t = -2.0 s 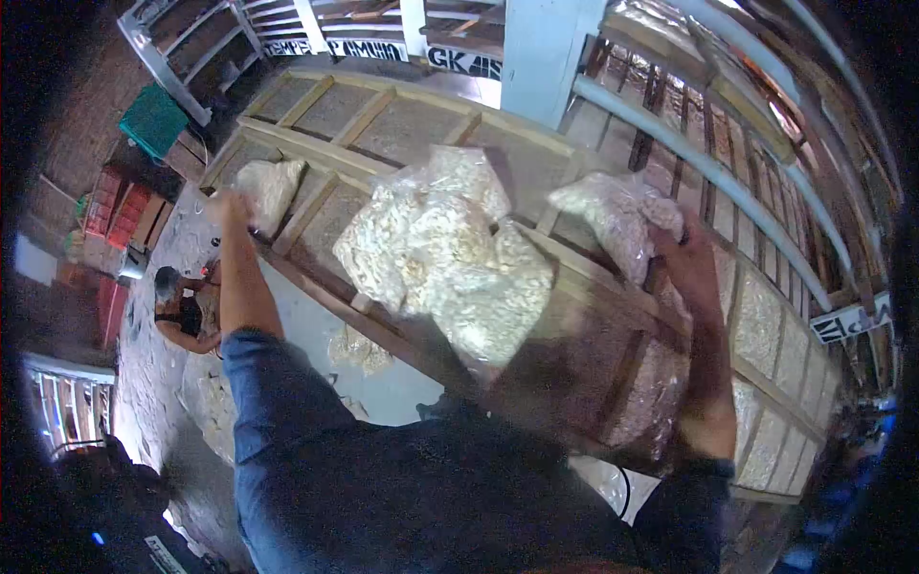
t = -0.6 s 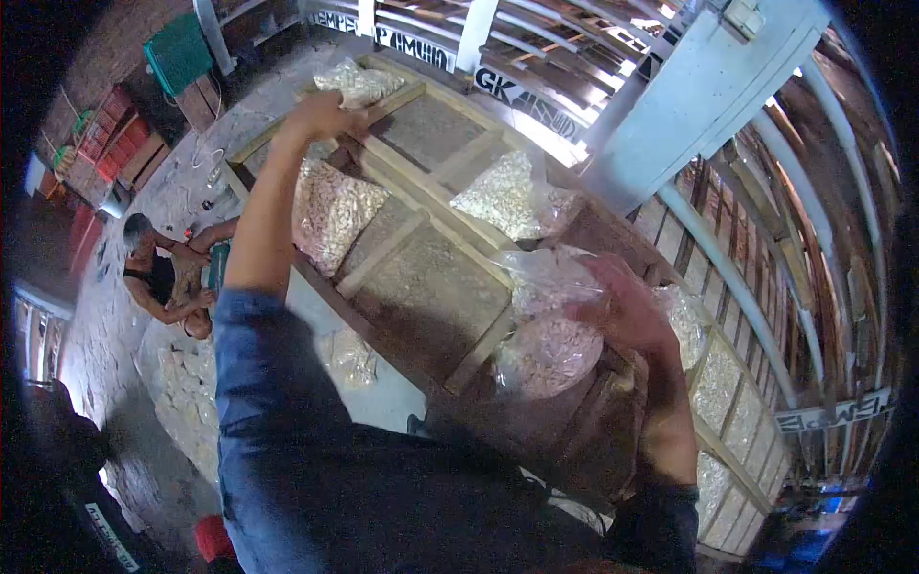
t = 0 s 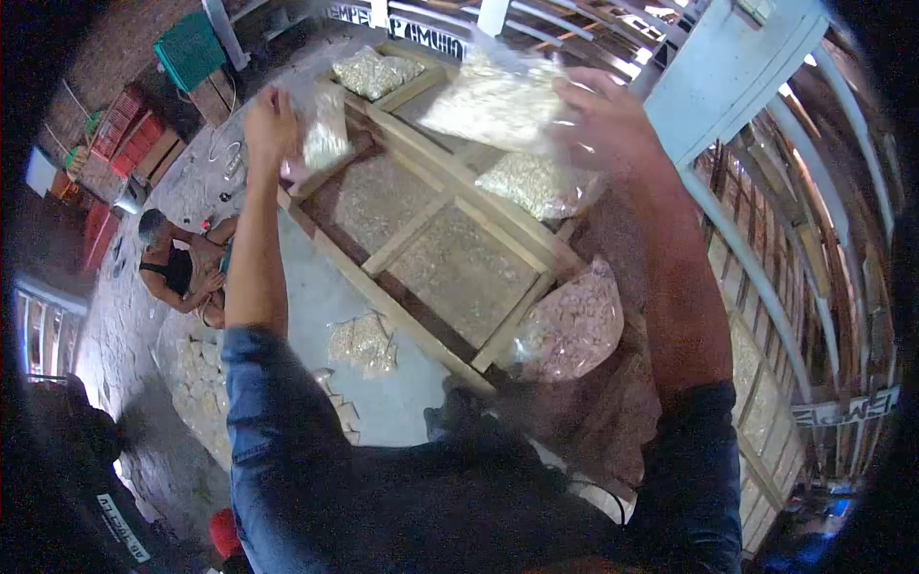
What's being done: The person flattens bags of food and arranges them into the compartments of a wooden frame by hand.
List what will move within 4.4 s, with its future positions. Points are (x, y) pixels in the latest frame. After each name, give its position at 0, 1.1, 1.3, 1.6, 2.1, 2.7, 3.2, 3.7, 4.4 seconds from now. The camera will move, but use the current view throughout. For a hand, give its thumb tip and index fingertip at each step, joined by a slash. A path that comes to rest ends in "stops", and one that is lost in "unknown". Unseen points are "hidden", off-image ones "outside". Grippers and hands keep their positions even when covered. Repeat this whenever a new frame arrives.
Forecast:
clear bag of soybeans: (495, 100) (464, 117) stops
clear bag of soybeans: (570, 327) (427, 216) (405, 213) stops
left hand: (290, 95)/(284, 94) (421, 233)/(408, 194) (553, 329)/(550, 289) (705, 494)/(715, 467) (688, 471)/(697, 450) (714, 465)/(740, 446) (715, 449)/(717, 449) (670, 520)/(681, 513) (677, 519)/(686, 515)
right hand: (557, 90)/(561, 86) (762, 405)/(770, 381) (762, 473)/(774, 455) (702, 495)/(727, 470) (714, 526)/(713, 525) (734, 482)/(744, 466) (739, 471)/(739, 466) (703, 537)/(711, 533) (735, 470)/(738, 464)

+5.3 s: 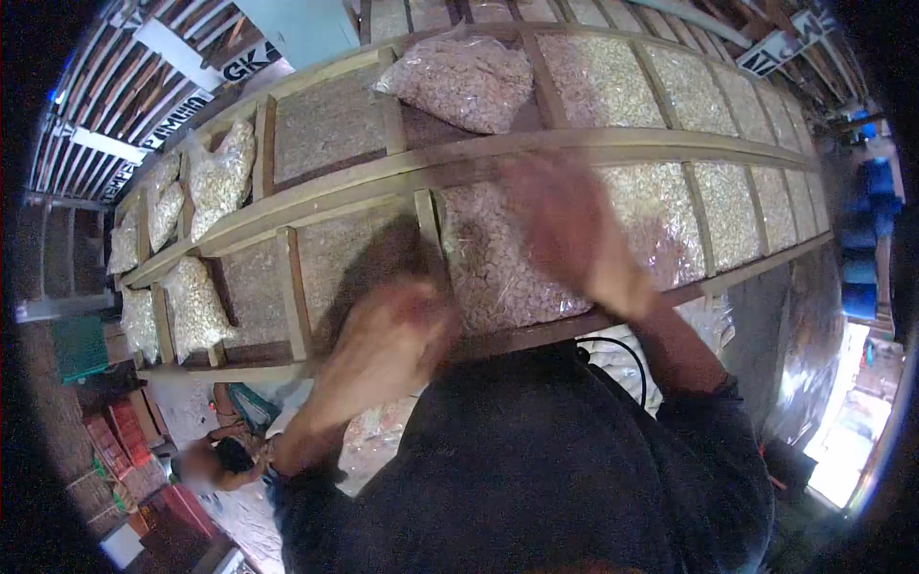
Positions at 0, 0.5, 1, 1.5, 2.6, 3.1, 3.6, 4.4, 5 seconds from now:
clear bag of soybeans: (459, 82) (459, 82) (459, 82) (467, 81) (541, 178) (553, 234) (521, 244) (521, 253) (521, 259)
left hand: (459, 340)/(464, 303) (485, 296)/(470, 206) (485, 314)/(477, 217) (423, 73)/(394, 49) (423, 187)/(446, 153) (532, 256)/(525, 206) (506, 309)/(470, 273) (441, 244)/(441, 188) (449, 271)/(420, 266)
right hand: (525, 232)/(505, 173) (483, 270)/(481, 197) (512, 251)/(545, 184) (459, 260)/(467, 196) (593, 176)/(572, 124) (594, 199)/(573, 187) (523, 273)/(503, 217) (583, 209)/(570, 172) (609, 247)/(611, 228)

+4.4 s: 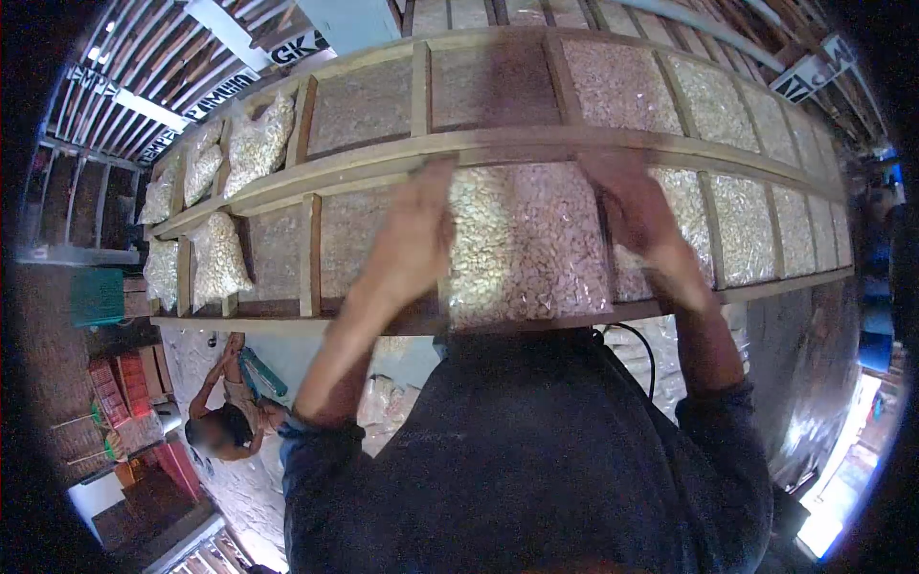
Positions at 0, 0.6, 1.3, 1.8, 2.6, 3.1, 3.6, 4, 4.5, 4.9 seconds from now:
clear bag of soybeans: (528, 241) (529, 246) (525, 240) (525, 170) (495, 84) stops
clear bag of soybeans: (257, 143) (257, 143) (257, 143) (257, 143) (257, 143) (257, 143) (257, 143) (257, 143) (253, 130) (408, 209)
left hand: (450, 220)/(455, 167) (455, 246)/(428, 238) (462, 315)/(458, 301) (440, 250)/(442, 238) (465, 96)/(465, 36) (436, 87)/(437, 31) (465, 108)/(468, 49) (450, 123)/(440, 54) (251, 117)/(234, 124) (318, 179)/(358, 153)
right hand: (590, 202)/(580, 166) (614, 243)/(618, 225) (597, 173)/(585, 156) (581, 96)/(580, 89) (465, 71)/(477, 35) (443, 83)/(455, 45) (459, 66)/(479, 26) (488, 68)/(520, 34) (443, 136)/(458, 60) (425, 232)/(418, 158)

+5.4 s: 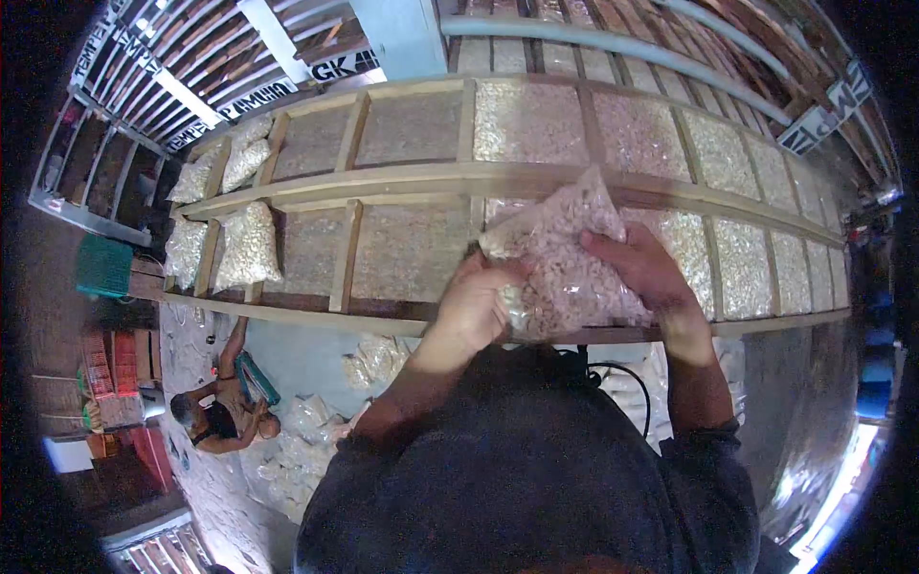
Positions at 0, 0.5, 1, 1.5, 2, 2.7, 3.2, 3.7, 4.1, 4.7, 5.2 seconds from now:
clear bag of soybeans: (563, 261) (550, 259) (548, 266) (540, 266) (550, 269) (557, 268) (555, 267) (387, 258) (364, 249) (361, 250) (339, 247)
left hand: (518, 252)/(533, 235) (488, 225)/(464, 210) (488, 263)/(473, 252) (517, 270)/(501, 211) (487, 207)/(489, 204) (476, 321)/(475, 311) (493, 332)/(494, 326) (337, 318)/(337, 311) (357, 286)/(359, 226) (337, 298)/(329, 212) (366, 293)/(373, 212)
right hand: (585, 240)/(574, 241) (583, 251)/(595, 191) (590, 309)/(610, 290) (571, 263)/(560, 221) (610, 206)/(604, 197) (622, 315)/(624, 304) (606, 200)/(598, 188) (473, 201)/(472, 192) (373, 275)/(365, 225) (361, 269)/(357, 225) (347, 244)/(359, 183)

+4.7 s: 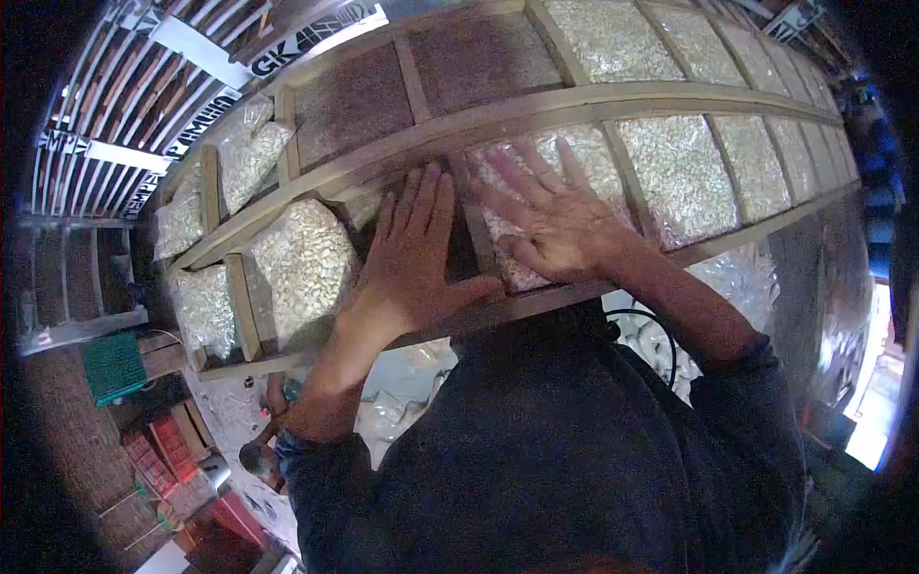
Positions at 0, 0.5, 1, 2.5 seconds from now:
clear bag of soybeans: (549, 210) (559, 211) (596, 203) (560, 213)
clear bag of soybeans: (300, 268) (300, 268) (300, 268) (301, 246)
left hand: (494, 283)/(441, 176) (535, 263)/(509, 160) (599, 231)/(600, 133) (285, 252)/(276, 263)
right hand: (507, 237)/(482, 183) (521, 207)/(527, 120) (730, 166)/(747, 127) (505, 247)/(494, 136)

